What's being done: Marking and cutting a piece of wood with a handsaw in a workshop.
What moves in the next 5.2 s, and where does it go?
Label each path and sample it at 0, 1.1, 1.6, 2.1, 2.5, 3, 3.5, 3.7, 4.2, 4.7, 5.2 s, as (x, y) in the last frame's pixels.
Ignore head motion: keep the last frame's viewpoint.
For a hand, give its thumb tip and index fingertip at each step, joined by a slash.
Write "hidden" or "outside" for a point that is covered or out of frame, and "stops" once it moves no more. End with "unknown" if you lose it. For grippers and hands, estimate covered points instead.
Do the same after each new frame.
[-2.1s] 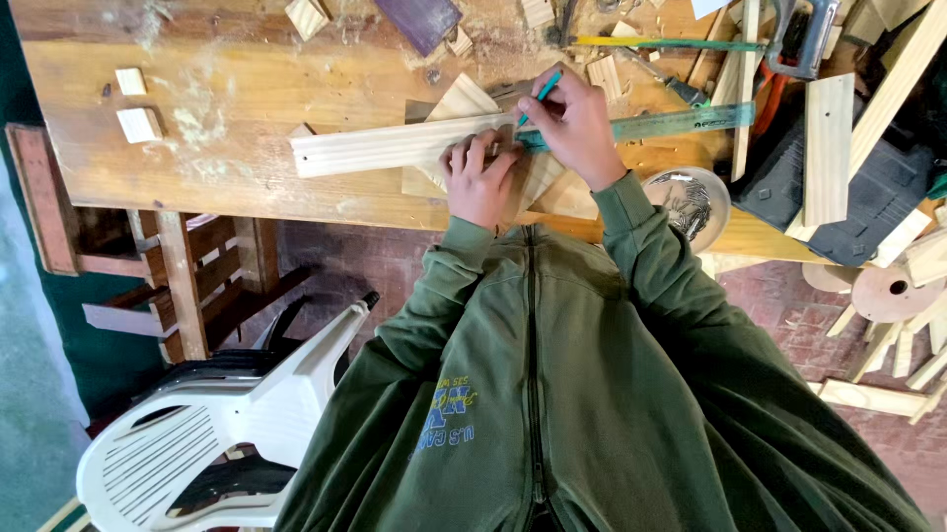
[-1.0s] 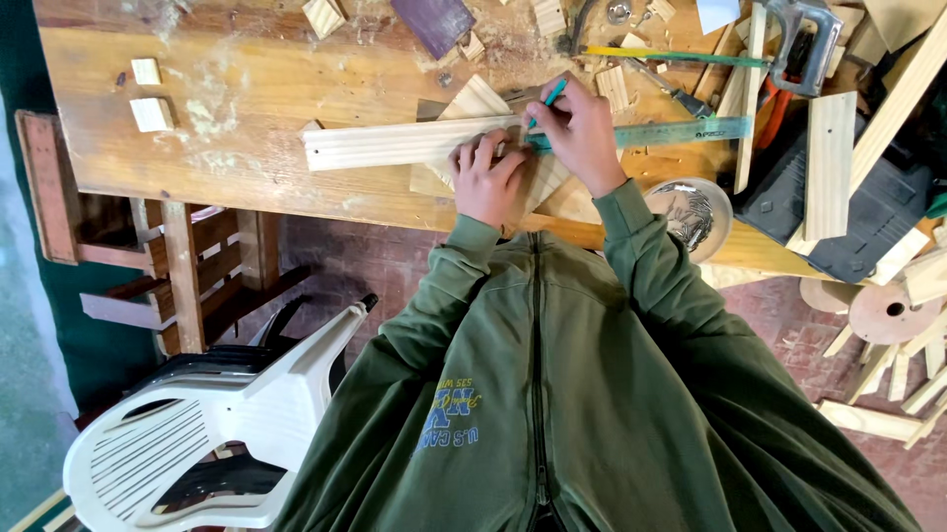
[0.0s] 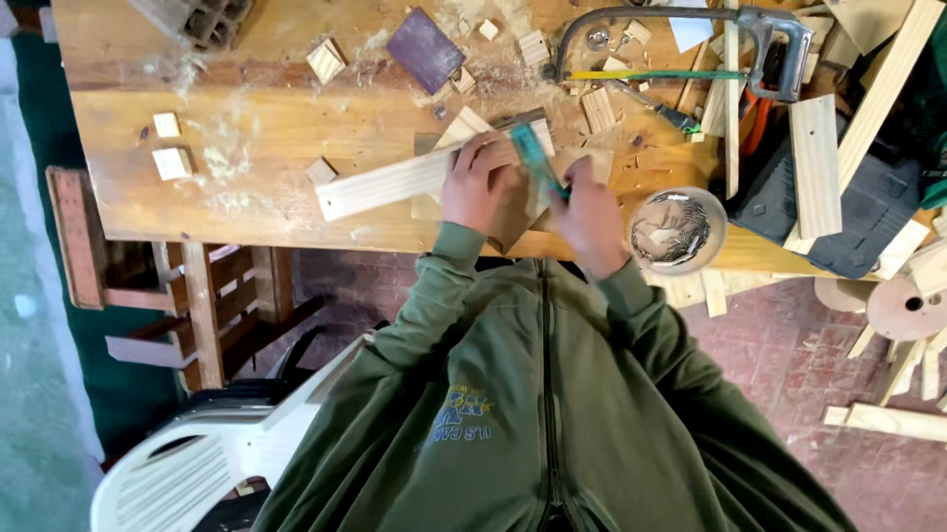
translucent green ruler: (550, 180) (522, 200) (526, 204) (526, 213) stops
teal pencil: (564, 192) (523, 184) (533, 182) (585, 155) (553, 134) (562, 130) (558, 134) (553, 135) (551, 137) stops
right hand: (550, 193)/(568, 182) (515, 187)/(534, 190) (519, 184)/(537, 193) (579, 179)/(568, 162) (552, 137)/(555, 144) (562, 134)/(566, 144) (558, 137)/(562, 148) (550, 137)/(554, 148) (543, 138)/(550, 148) stops

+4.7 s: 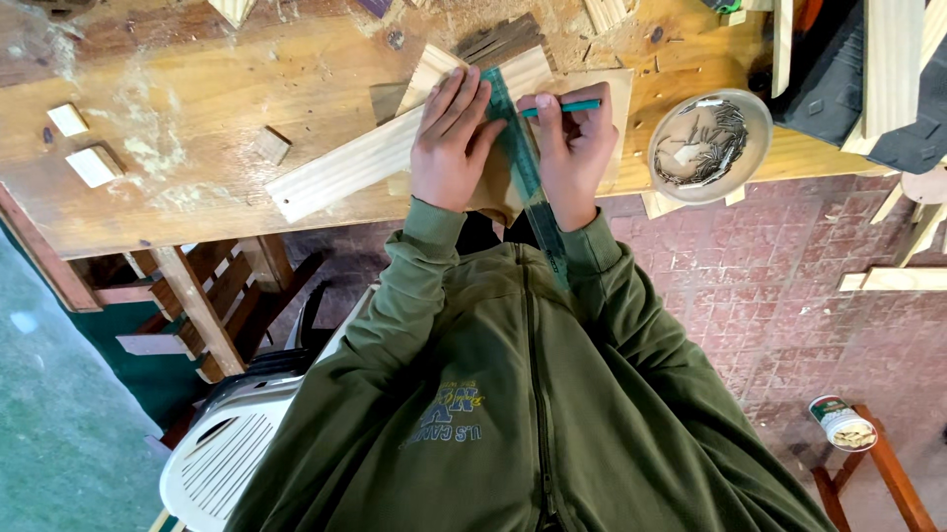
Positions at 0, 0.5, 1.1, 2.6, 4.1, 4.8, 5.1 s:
long pale wooden plank with a hole: (411, 136) (409, 135) (409, 140) (404, 143) (451, 161) (446, 153) (427, 171)
translucent green ruler: (527, 174) (527, 175) (530, 178) (527, 161) (621, 27) stops
teal pencil: (561, 108) (554, 112) (550, 111) (519, 87) (650, 105) stops
left hand: (500, 121)/(488, 85) (498, 124)/(487, 88) (497, 126)/(487, 90) (504, 123)/(492, 89) (544, 142)/(543, 128) (525, 125)/(528, 108) (493, 137)/(493, 111)
right hand: (546, 95)/(555, 103) (539, 99)/(553, 109) (535, 97)/(545, 107) (502, 78)/(512, 80) outside outside (840, 3)/(809, 52)

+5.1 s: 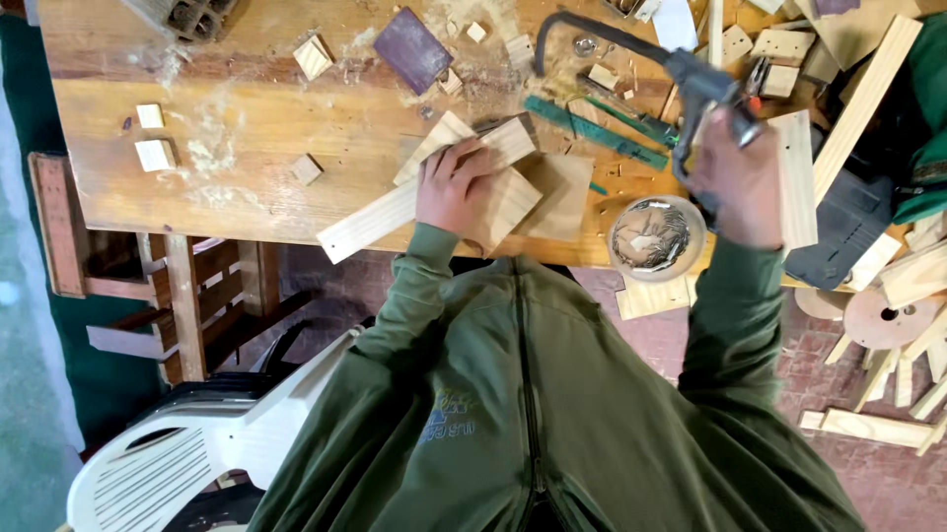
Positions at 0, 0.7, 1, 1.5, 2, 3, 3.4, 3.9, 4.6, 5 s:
gray hacksaw: (658, 89) (514, 101) (501, 107) (501, 106) (496, 105) (501, 112) stops
left hand: (484, 176)/(487, 156) (503, 170)/(497, 148) (503, 170)/(496, 150) (503, 167)/(496, 149) (498, 168)/(488, 148) stops
right hand: (715, 115)/(698, 142) (541, 191)/(543, 225) (522, 185)/(531, 220) (519, 184)/(527, 221) (519, 186)/(522, 222) (521, 193)/(532, 230) (522, 183)/(524, 223) (518, 189)/(527, 226) stops

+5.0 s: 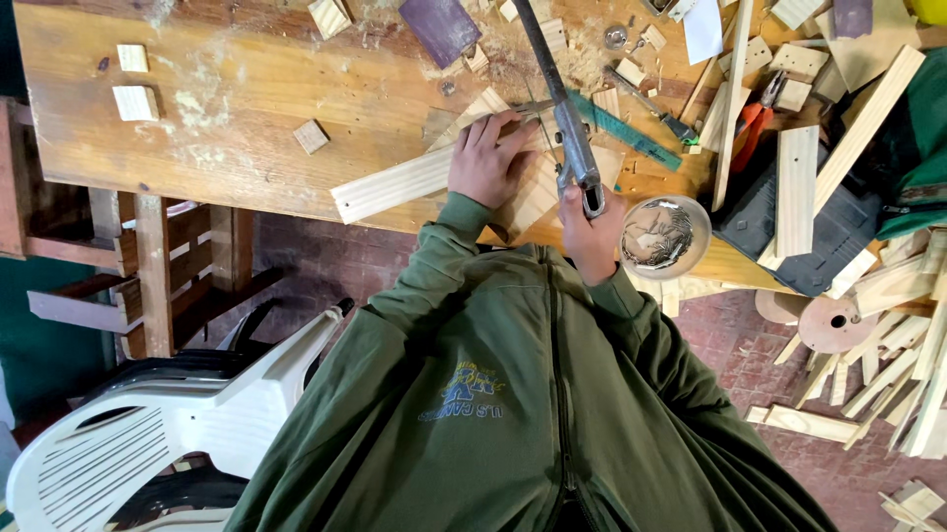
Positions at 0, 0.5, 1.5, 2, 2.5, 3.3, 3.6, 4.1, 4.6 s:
left hand: (536, 152)/(536, 123) (537, 152)/(531, 128) (532, 156)/(527, 137) (534, 156)/(526, 139) (526, 102)/(501, 71) (507, 95)/(488, 81) (514, 90)/(484, 74) (526, 88)/(483, 73) (526, 91)/(483, 74)
right hand: (571, 183)/(571, 218) (573, 173)/(569, 216) (575, 164)/(578, 201) (583, 158)/(574, 193) (575, 171)/(571, 202) (579, 170)/(583, 210) (575, 178)/(575, 200) (579, 176)/(584, 214) (572, 183)/(577, 217)

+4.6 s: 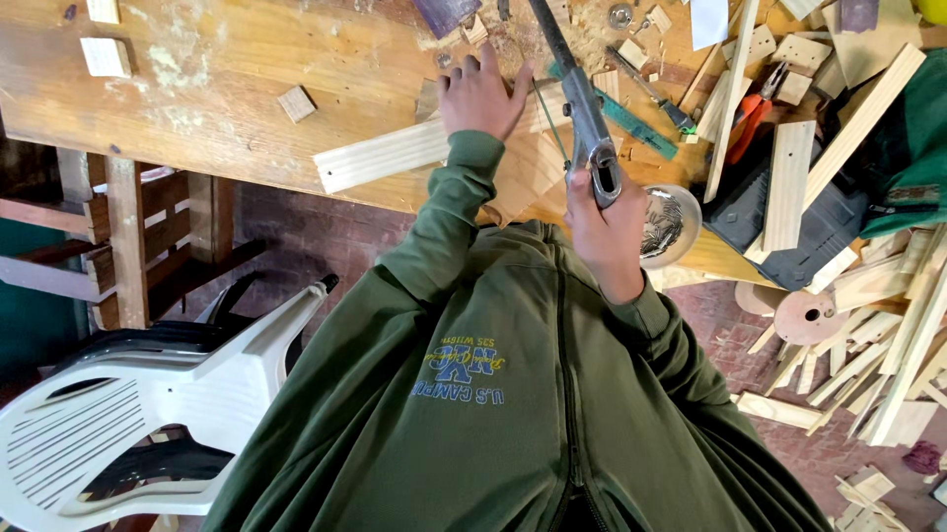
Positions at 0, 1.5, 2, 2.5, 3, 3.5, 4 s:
gray hacksaw: (571, 74) (567, 84) (557, 59) (553, 56) (553, 59) (577, 89) (554, 54)
left hand: (529, 67)/(484, 47) (508, 68)/(485, 50) (514, 65)/(481, 42) stops
right hand: (576, 169)/(578, 205) (565, 181)/(584, 221) (557, 143)/(565, 176) (555, 139)/(563, 171) (551, 133)/(556, 167) (586, 197)/(584, 216) (559, 142)/(568, 174)

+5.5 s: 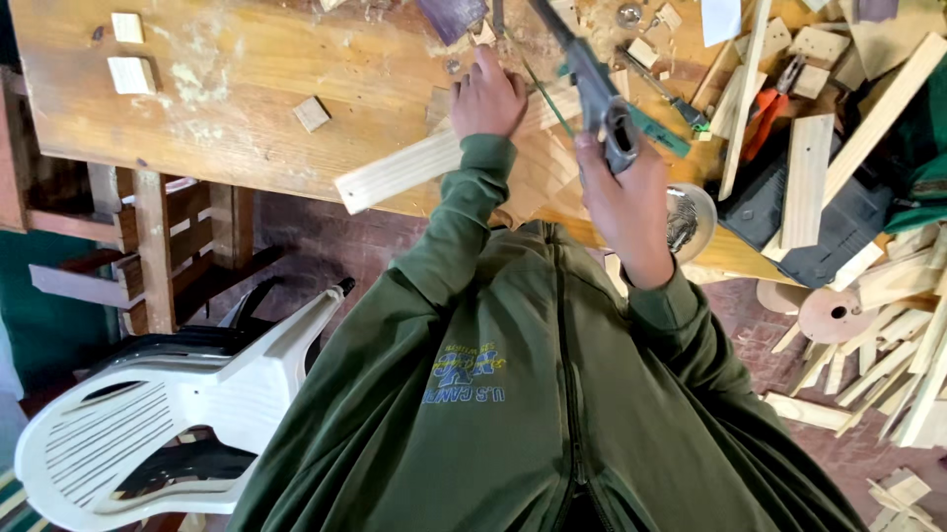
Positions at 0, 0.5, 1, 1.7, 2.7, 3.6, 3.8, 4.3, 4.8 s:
gray hacksaw: (577, 56) (569, 54) (582, 61) (551, 62) (577, 66) (567, 72) (558, 54) (553, 40) (564, 52)
right hand: (582, 135)/(598, 160) (578, 137)/(585, 141) (604, 140)/(617, 151) (562, 155)/(584, 161) (583, 154)/(603, 158) (581, 154)/(605, 146) (569, 125)/(591, 133) (566, 120)/(585, 123) (574, 140)/(593, 136)

